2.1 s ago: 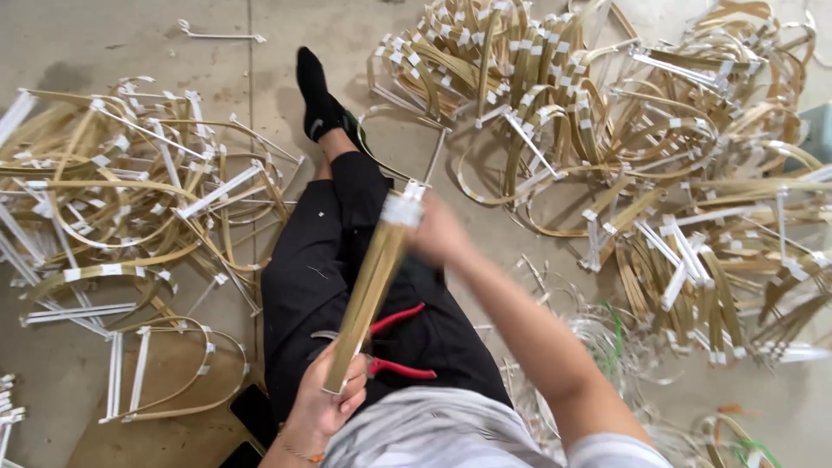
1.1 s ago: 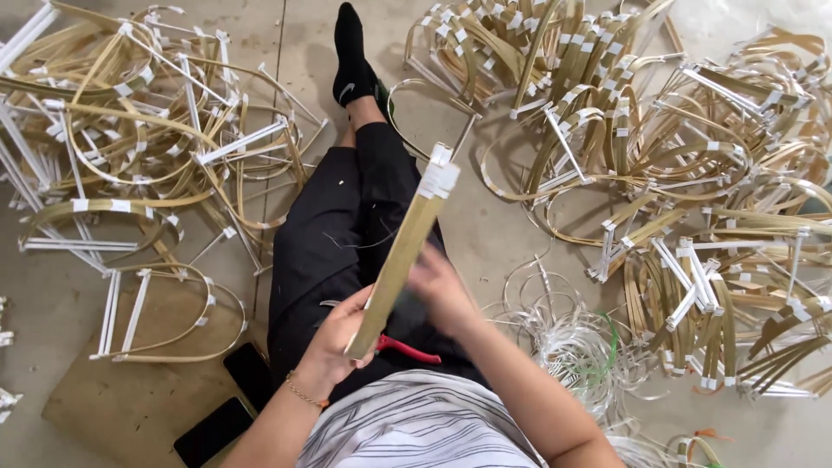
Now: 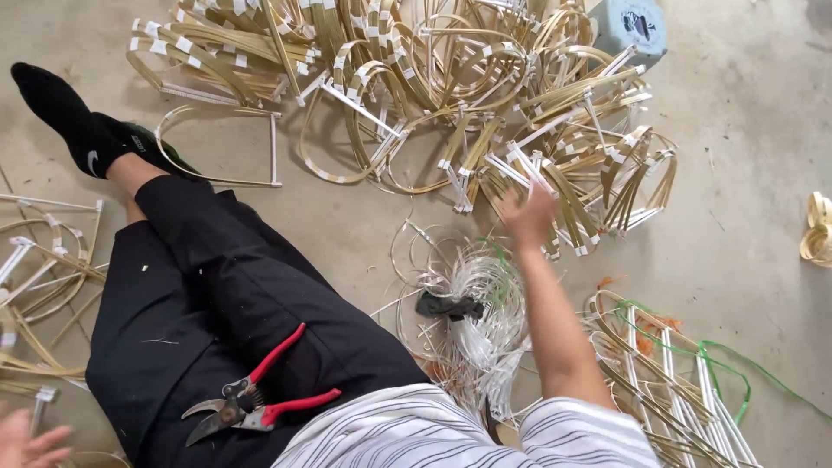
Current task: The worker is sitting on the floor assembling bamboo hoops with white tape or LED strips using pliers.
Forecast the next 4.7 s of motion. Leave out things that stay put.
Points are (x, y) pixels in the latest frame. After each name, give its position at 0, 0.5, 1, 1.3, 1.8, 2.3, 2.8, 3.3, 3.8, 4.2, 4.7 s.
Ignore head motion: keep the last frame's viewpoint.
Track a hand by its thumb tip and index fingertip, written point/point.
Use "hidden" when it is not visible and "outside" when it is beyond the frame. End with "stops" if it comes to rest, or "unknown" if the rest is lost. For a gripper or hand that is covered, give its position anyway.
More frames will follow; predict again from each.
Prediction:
red-handled pliers: (257, 396) (257, 396) (257, 396) (257, 396) (257, 396) (257, 396) (257, 396) (257, 396) (257, 396) (257, 396) (275, 376)
bamboo hoop with white crossbar: (536, 195) (427, 244) (280, 260) (217, 311) (207, 314) (292, 318) (250, 322) (240, 384) (235, 397) (182, 419) outside
left hand: (16, 410)/(47, 387) (160, 402)/(161, 383) (235, 347)/(196, 315) (203, 349)/(206, 322) (162, 366)/(152, 344) (196, 436)/(148, 417) (184, 406)/(166, 391) (132, 384)/(139, 365) (134, 385)/(145, 370) (54, 458)/(16, 446) (105, 424)/(130, 394)
right hand: (503, 200)/(527, 185) (433, 245)/(438, 242) (387, 194)/(370, 231) (264, 338)/(249, 338) (273, 331)/(258, 307) (327, 244)/(319, 238) (322, 274)/(325, 276) (299, 395)/(317, 362) (285, 413)/(302, 382) (263, 345)/(265, 343) (308, 381)/(275, 336)

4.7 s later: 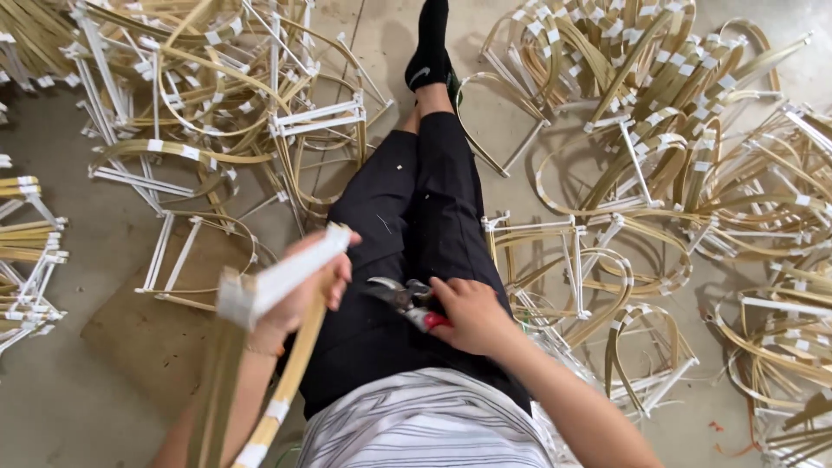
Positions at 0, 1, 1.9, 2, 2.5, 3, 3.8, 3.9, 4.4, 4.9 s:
red-handled pliers: (416, 307) (456, 326) (470, 293) (476, 271) (441, 255) (463, 290) (466, 325) (467, 326) (462, 315) (434, 328)
bamboo hoop with white crossbar: (266, 351) (374, 387) (369, 327) (373, 300) (335, 340) (357, 370) (356, 394) (365, 394) (384, 397) (218, 124)
left hand: (337, 246)/(355, 239) (409, 301)/(421, 300) (361, 247)/(373, 237) (337, 230)/(346, 212) (409, 293)/(416, 266) (393, 267)/(399, 271) (412, 299)/(426, 306) (414, 303)/(427, 311) (421, 304)/(432, 311) (137, 141)/(151, 157)
right hand: (434, 332)/(435, 279) (480, 380)/(456, 306) (456, 329)/(449, 301) (451, 311)/(443, 287) (428, 287)/(423, 267) (484, 313)/(478, 274) (473, 367)/(455, 307) (475, 369)/(456, 308) (467, 348)/(461, 330) (438, 337)/(443, 289)

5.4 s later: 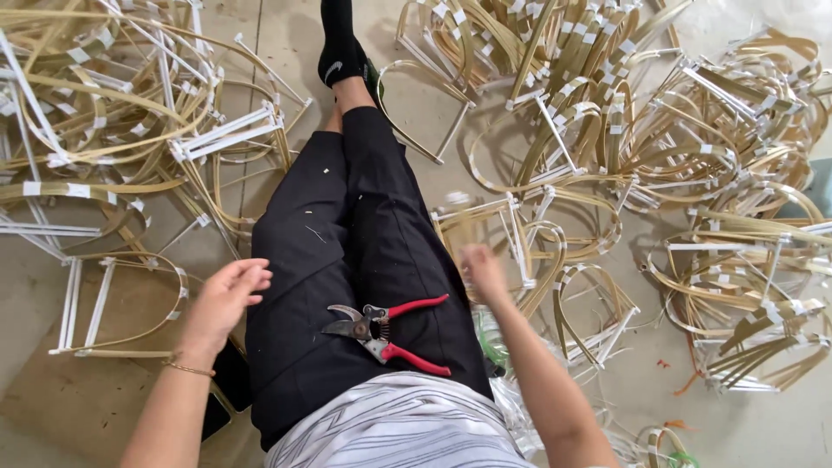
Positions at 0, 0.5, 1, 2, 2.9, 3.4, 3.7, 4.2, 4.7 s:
bamboo hoop with white crossbar: (481, 244) (538, 209) (530, 223) (421, 261) (398, 275) (400, 259) (465, 281) (489, 301) (428, 249)
bamboo hoop with white crossbar: hidden (501, 220) (495, 134) (393, 171) stops
left hand: (256, 268)/(266, 263) (366, 269)/(369, 259) (365, 253)/(360, 236) (351, 214)/(344, 190) (341, 249)/(343, 218) (329, 309)/(336, 296) (372, 354)/(378, 324) (388, 370)/(382, 356) (355, 325)/(350, 312)
right hand: (470, 249)/(466, 254) (607, 239)/(585, 252) (596, 243)/(574, 252) (475, 264)/(475, 239) (465, 256)/(478, 219) (483, 239)/(492, 206) (493, 230)/(509, 186) (446, 242)/(438, 232) (436, 257)/(427, 251)

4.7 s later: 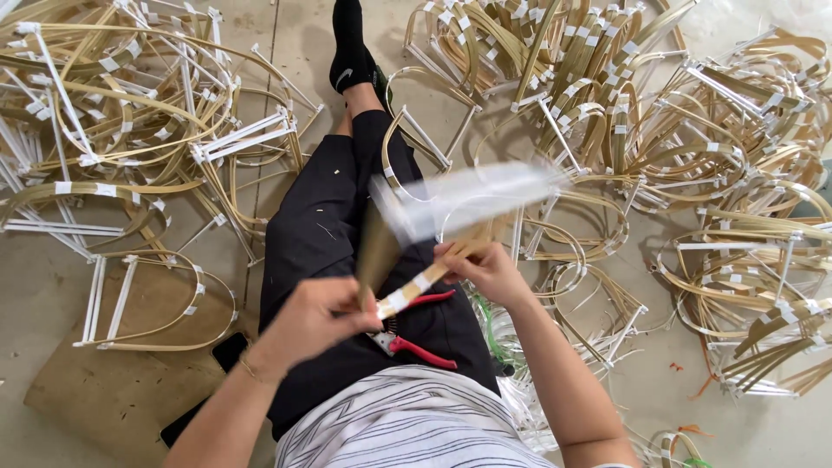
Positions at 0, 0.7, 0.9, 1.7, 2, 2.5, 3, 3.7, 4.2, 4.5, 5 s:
bamboo hoop with white crossbar: (442, 241) (401, 209) (378, 207) (375, 286) (376, 283) (364, 292) (390, 268) (395, 253) (396, 257) (369, 258) (290, 311)
left hand: (371, 314)/(366, 303) (419, 285)/(405, 271) (403, 267)/(389, 250) (388, 296)/(381, 302) (384, 286)/(378, 295) (377, 299)/(367, 314) (367, 291)/(360, 295) (329, 235)/(318, 204) (326, 223)/(312, 202) (295, 194)/(297, 180) (351, 288)/(354, 248)
right hand: (450, 256)/(441, 251) (420, 240)/(406, 241) (426, 261)/(422, 268) (412, 290)/(425, 301) (410, 275)/(417, 293) (397, 295)/(407, 309) (466, 217)/(439, 233) (450, 246)/(450, 215) (441, 276)/(450, 237) (413, 303)/(428, 258) (402, 270)/(395, 282)

